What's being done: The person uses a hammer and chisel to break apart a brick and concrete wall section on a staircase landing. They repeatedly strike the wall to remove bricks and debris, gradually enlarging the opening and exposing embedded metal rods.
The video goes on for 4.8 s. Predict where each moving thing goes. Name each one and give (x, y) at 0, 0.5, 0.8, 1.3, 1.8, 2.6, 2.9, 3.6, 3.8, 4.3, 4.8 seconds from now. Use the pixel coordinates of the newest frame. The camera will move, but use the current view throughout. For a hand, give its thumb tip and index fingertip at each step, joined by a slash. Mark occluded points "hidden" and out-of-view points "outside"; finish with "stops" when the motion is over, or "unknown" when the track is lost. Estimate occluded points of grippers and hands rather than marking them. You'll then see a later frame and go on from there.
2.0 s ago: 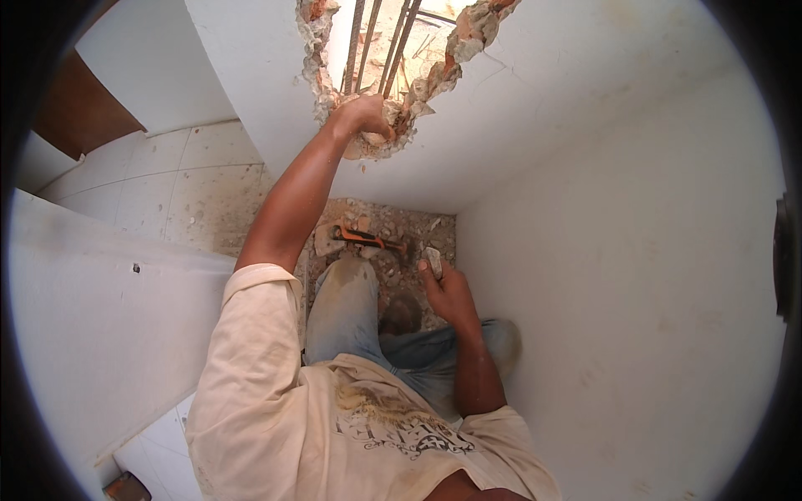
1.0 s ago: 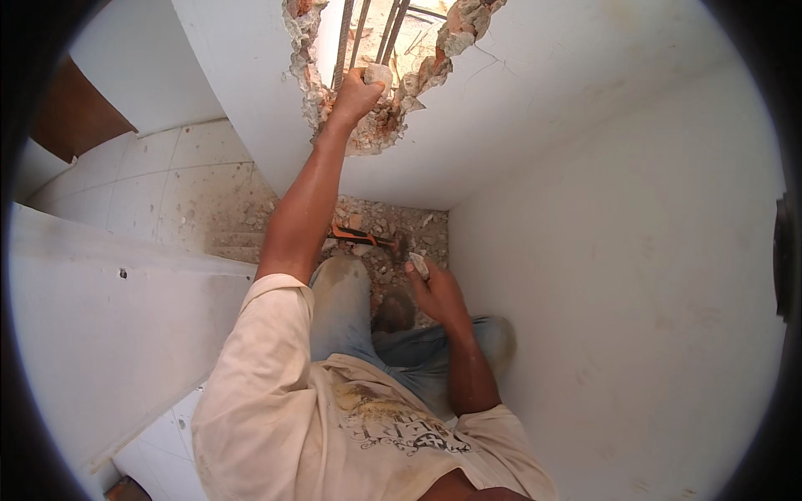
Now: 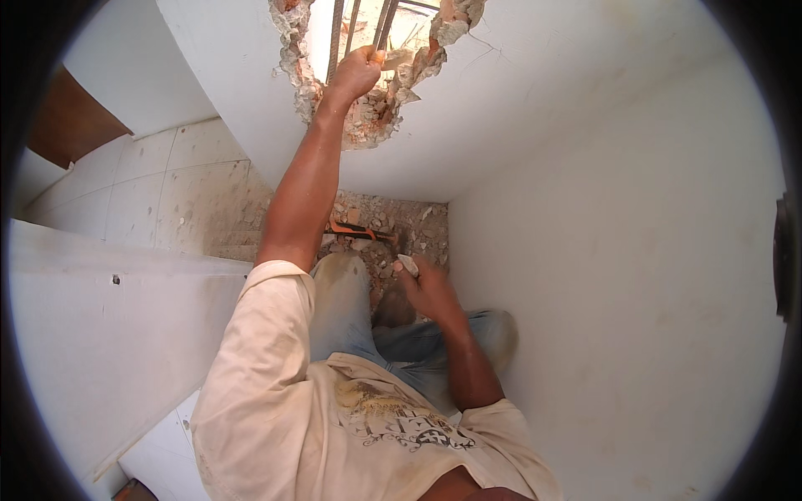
sledgehammer with orange and black handle: (373, 234) (373, 234) (373, 235) (374, 236) (409, 268) (383, 274) (385, 289) (389, 301) (389, 306) (391, 307) (387, 275)
steel chisel: (410, 267) (372, 200) (336, 233) (269, 277) (323, 150) (340, 113) (363, 98) (321, 129) (336, 125) (372, 92) (293, 199)
left hand: (375, 55)/(367, 56) (336, 219)/(337, 214) (295, 209)/(315, 203) (258, 254)/(267, 281) (324, 130)/(333, 155) (321, 96)/(335, 118) (354, 80)/(364, 101) (316, 106)/(331, 128) (339, 104)/(349, 122) (375, 68)/(370, 90) (271, 180)/(289, 210)
right hand: (400, 267)/(408, 270) (370, 194)/(376, 196) (344, 230)/(348, 235) (369, 227)/(363, 239) (399, 247)/(399, 250) (374, 309)/(372, 291) (378, 324)/(375, 306) (384, 335)/(383, 319) (377, 331)/(378, 320) (374, 329)/(378, 322) (378, 297)/(382, 287)

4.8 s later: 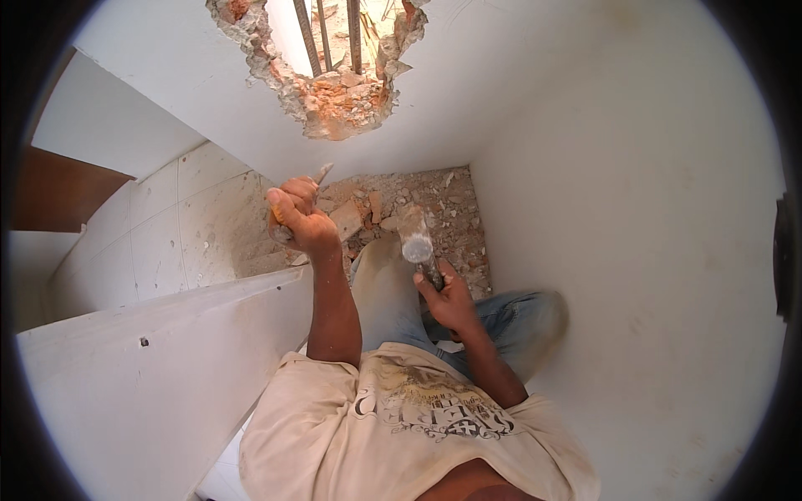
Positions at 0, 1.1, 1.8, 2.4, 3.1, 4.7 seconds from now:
sledgehammer with orange and black handle: (421, 254) (353, 304) (389, 234) (485, 223) (496, 216) (398, 217)
steel chisel: (299, 202) (335, 315) (324, 321) (353, 172) (350, 160) (333, 169)
left hand: (271, 189)/(299, 214) (344, 303)/(343, 321) (335, 304)/(332, 325) (383, 161)/(364, 186) (369, 134)/(355, 155) (346, 137)/(333, 165)
right hand: (415, 280)/(418, 268) (350, 275)/(356, 244) (354, 199)/(359, 191) (439, 229)/(443, 230) (471, 241)/(466, 227) (407, 256)/(419, 242)

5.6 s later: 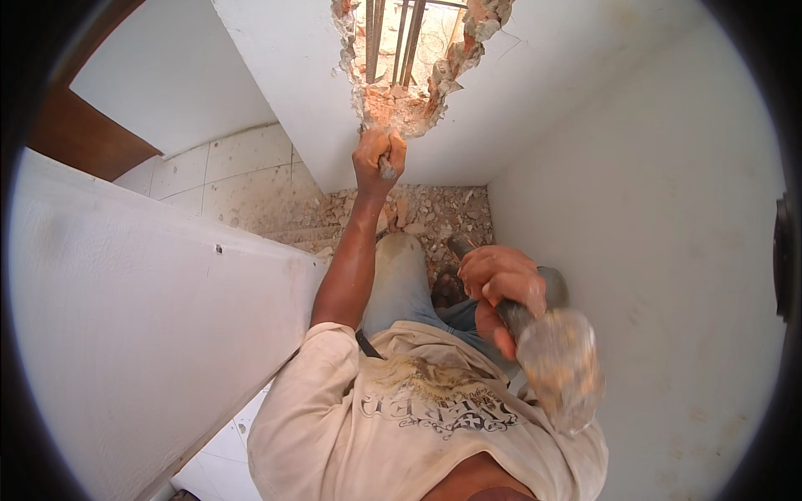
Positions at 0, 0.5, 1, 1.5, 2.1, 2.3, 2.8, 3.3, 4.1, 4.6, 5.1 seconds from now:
sledgehammer with orange and black handle: (533, 336) (499, 322) (494, 250) (434, 239) (476, 228) (487, 237) (473, 232) (417, 325) (372, 158) (379, 150) (467, 211)
steel chisel: (383, 160) (383, 161) (381, 160) (380, 163) (381, 169) (407, 156) (387, 178) (321, 248) (341, 289) (345, 295) (371, 213)
left hand: (395, 135)/(383, 156) (395, 135)/(383, 154) (393, 136)/(381, 155) (395, 138)/(382, 156) (399, 151)/(389, 170) (414, 137)/(405, 158) (406, 162)/(400, 176) (319, 229)/(334, 245) (348, 279)/(349, 292) (354, 281)/(352, 297) (406, 202)/(387, 225)
right hand: (485, 311)/(479, 275) (453, 301)/(465, 276) (457, 261)/(465, 241) (433, 261)/(443, 246) (467, 248)/(469, 237) (479, 253)/(481, 241) (463, 251)/(459, 258) (400, 260)/(401, 243) (377, 184)/(385, 178) (375, 172)/(386, 175) (450, 231)/(454, 231)

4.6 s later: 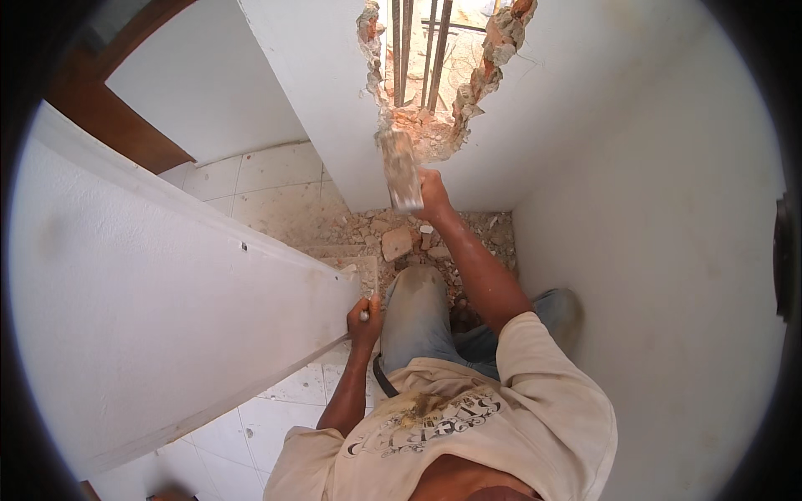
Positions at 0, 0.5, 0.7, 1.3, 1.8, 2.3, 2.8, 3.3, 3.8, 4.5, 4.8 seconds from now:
sledgehammer with orange and black handle: (403, 173) (488, 235) (526, 262) (644, 302) (562, 237) (496, 223) (517, 197) (721, 333) (661, 220) (510, 250) (544, 261)
steel chisel: (366, 312) (394, 232) (428, 170) (434, 144) (432, 134) (414, 133) (427, 125) (427, 113) (427, 114) (445, 159) (431, 152)
left hand: (375, 300)/(372, 314) (428, 224)/(409, 245) (471, 177)/(444, 193) (476, 136)/(463, 151) (464, 128)/(456, 139) (441, 119)/(426, 139) (455, 112)/(448, 126) (463, 108)/(464, 107) (456, 106)/(458, 107) (477, 148)/(463, 163) (473, 145)/(455, 163)
right hand: (400, 193)/(410, 196) (471, 254)/(475, 254) (501, 269)/(501, 268) (640, 329)/(611, 277) (572, 245)/(539, 250) (491, 230)/(479, 239) (538, 233)/(516, 228) unknown

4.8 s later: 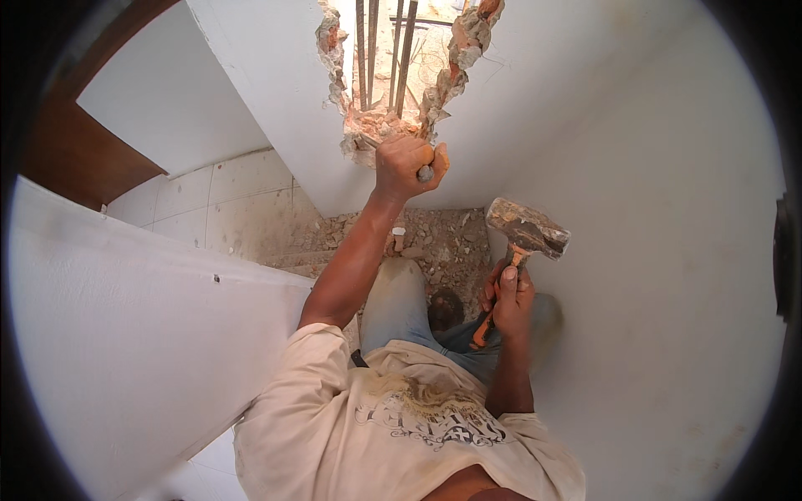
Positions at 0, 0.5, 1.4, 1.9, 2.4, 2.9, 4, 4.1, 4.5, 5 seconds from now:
sledgehammer with orange and black handle: (515, 259) (510, 255) (497, 223) (460, 225) (504, 269) (612, 336) (469, 206) (531, 216) (444, 207) (454, 230)
steel chisel: (397, 157) (390, 153) (397, 151) (396, 154) (392, 162) (398, 155) (383, 140) (385, 143) (380, 148) (381, 159)
left hand: (439, 148)/(422, 167) (424, 140)/(402, 153) (426, 136)/(408, 152) (419, 141)/(403, 154) (411, 151)/(395, 164) (418, 139)/(405, 151) (412, 130)/(402, 141) (410, 133)/(402, 143) (407, 141)/(399, 149) (399, 153)/(390, 164)
right hand: (510, 269)/(494, 281) (505, 265)/(490, 269) (488, 229)/(469, 245) (457, 230)/(444, 247) (470, 255)/(458, 254) (625, 377)/(601, 316) (459, 213)/(448, 223) (527, 235)/(497, 231) (434, 211)/(429, 227) (443, 242)/(435, 240)

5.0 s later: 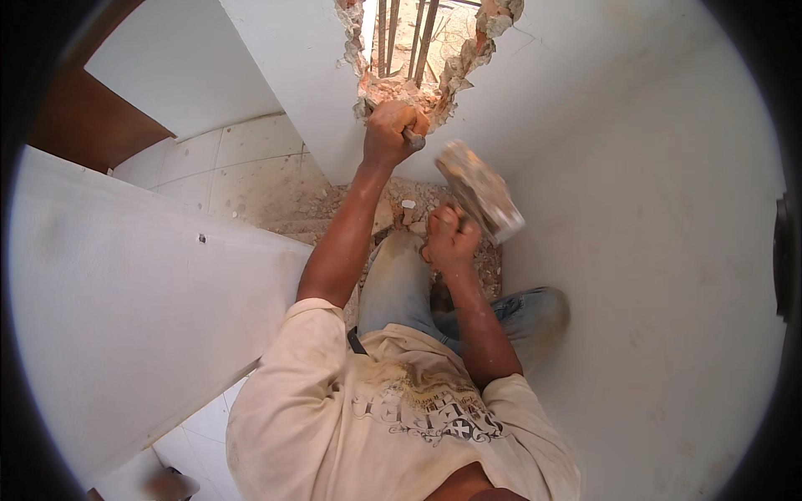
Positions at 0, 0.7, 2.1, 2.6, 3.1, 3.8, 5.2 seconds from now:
sledgehammer with orange and black handle: (469, 207) (422, 176) (488, 263) (480, 270) (479, 280) (471, 267) (488, 243)
steel chisel: (396, 127) (369, 125) (433, 87) (400, 86) (379, 90) (352, 166) (465, 317)
left hand: (415, 122)/(405, 132) (392, 110)/(378, 126) (442, 70)/(432, 88) (408, 60)/(417, 83) (386, 63)/(395, 92) (340, 131)/(348, 164) outside
right hand: (455, 218)/(447, 215) (416, 204)/(425, 203) (477, 276)/(472, 272) (472, 280)/(468, 288) (467, 292)/(464, 284) (457, 277)/(455, 277) (477, 251)/(480, 268)

